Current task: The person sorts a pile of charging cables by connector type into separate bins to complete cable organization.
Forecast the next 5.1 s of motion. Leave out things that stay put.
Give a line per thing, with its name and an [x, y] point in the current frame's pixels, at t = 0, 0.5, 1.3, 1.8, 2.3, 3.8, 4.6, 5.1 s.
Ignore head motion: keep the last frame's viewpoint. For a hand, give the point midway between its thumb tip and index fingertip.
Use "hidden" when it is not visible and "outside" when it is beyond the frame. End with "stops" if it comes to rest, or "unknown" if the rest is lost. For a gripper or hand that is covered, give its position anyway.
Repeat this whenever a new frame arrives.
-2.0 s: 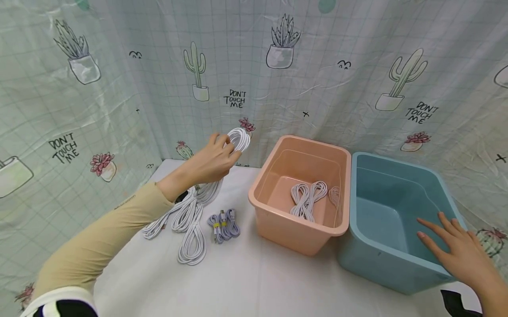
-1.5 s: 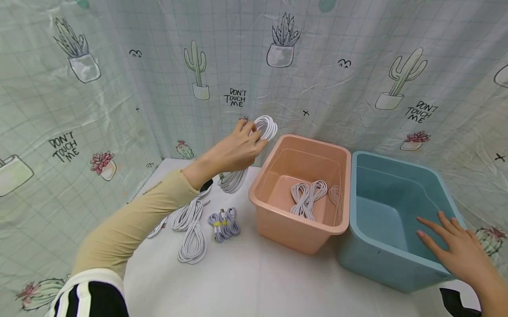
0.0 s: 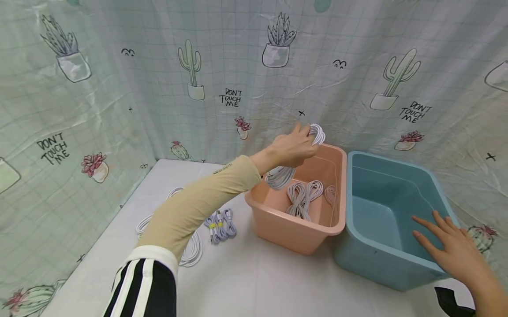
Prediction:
white coiled cable: [296, 158] [299, 165] [295, 200] stops
left hand: [305, 150] [309, 160] [306, 162] [304, 166] [284, 165] [200, 184] [169, 195] [165, 207]

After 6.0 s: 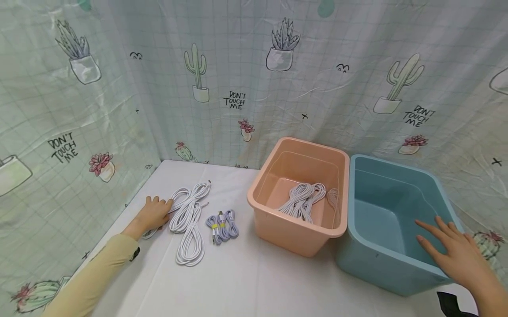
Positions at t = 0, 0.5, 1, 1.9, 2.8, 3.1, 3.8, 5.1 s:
white coiled cable: [166, 213] [162, 209] [159, 202] [159, 190] [179, 174] [189, 169] [218, 165] [283, 166]
left hand: [166, 210] [160, 208] [158, 203] [161, 189] [180, 176] [189, 172] [217, 166] [280, 166]

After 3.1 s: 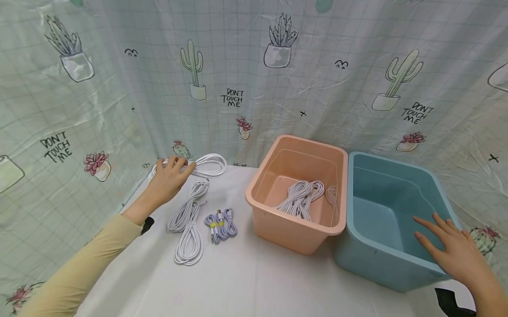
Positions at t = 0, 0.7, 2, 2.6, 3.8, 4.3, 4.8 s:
white coiled cable: [187, 168] [216, 164] [282, 163] [294, 157] [306, 164] [296, 199] [296, 199]
left hand: [187, 170] [214, 164] [279, 164] [294, 157] [307, 164] [309, 165] [299, 164]

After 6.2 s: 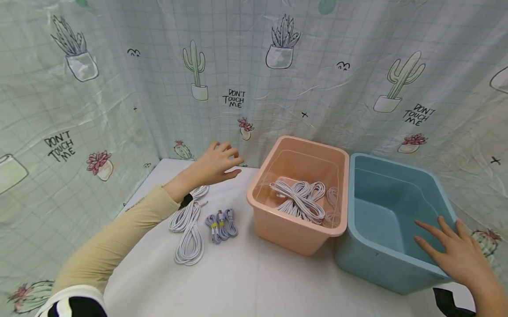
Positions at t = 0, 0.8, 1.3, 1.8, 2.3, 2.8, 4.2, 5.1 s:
white coiled cable: [189, 206] [189, 206] [189, 206] [189, 206] [188, 204] [189, 201] [190, 186] [198, 170]
left hand: [239, 169] [190, 189] [182, 197] [187, 202] [189, 203] [188, 202] [187, 190] [195, 173]

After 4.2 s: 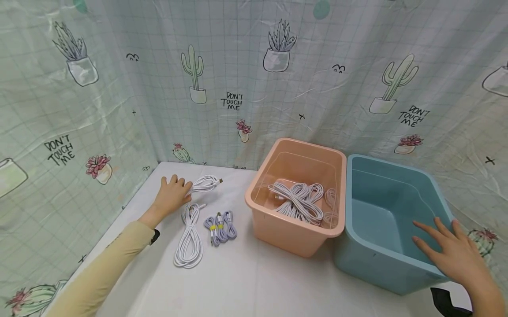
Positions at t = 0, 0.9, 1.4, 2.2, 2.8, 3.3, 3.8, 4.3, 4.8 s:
white coiled cable: [189, 188] [197, 172] [207, 160] [245, 154] [274, 158] [291, 162] [301, 170] [304, 179] [296, 198]
left hand: [186, 192] [194, 175] [205, 162] [243, 155] [275, 159] [293, 164] [302, 172] [302, 179] [302, 174]

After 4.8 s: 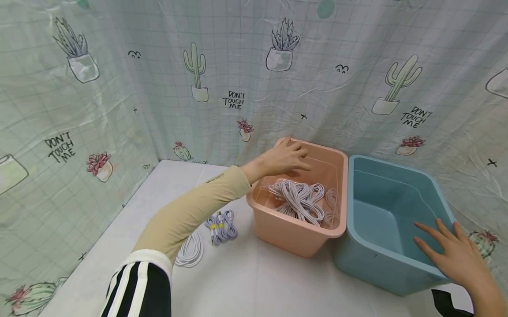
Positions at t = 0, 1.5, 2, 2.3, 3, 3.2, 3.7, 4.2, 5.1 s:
white coiled cable: [194, 240] [194, 240] [194, 240] [194, 240] [194, 240] [194, 240] [194, 240] [190, 222] [194, 232]
left hand: [304, 174] [242, 173] [215, 184] [204, 190] [196, 200] [197, 203] [196, 207] [200, 203] [203, 202]

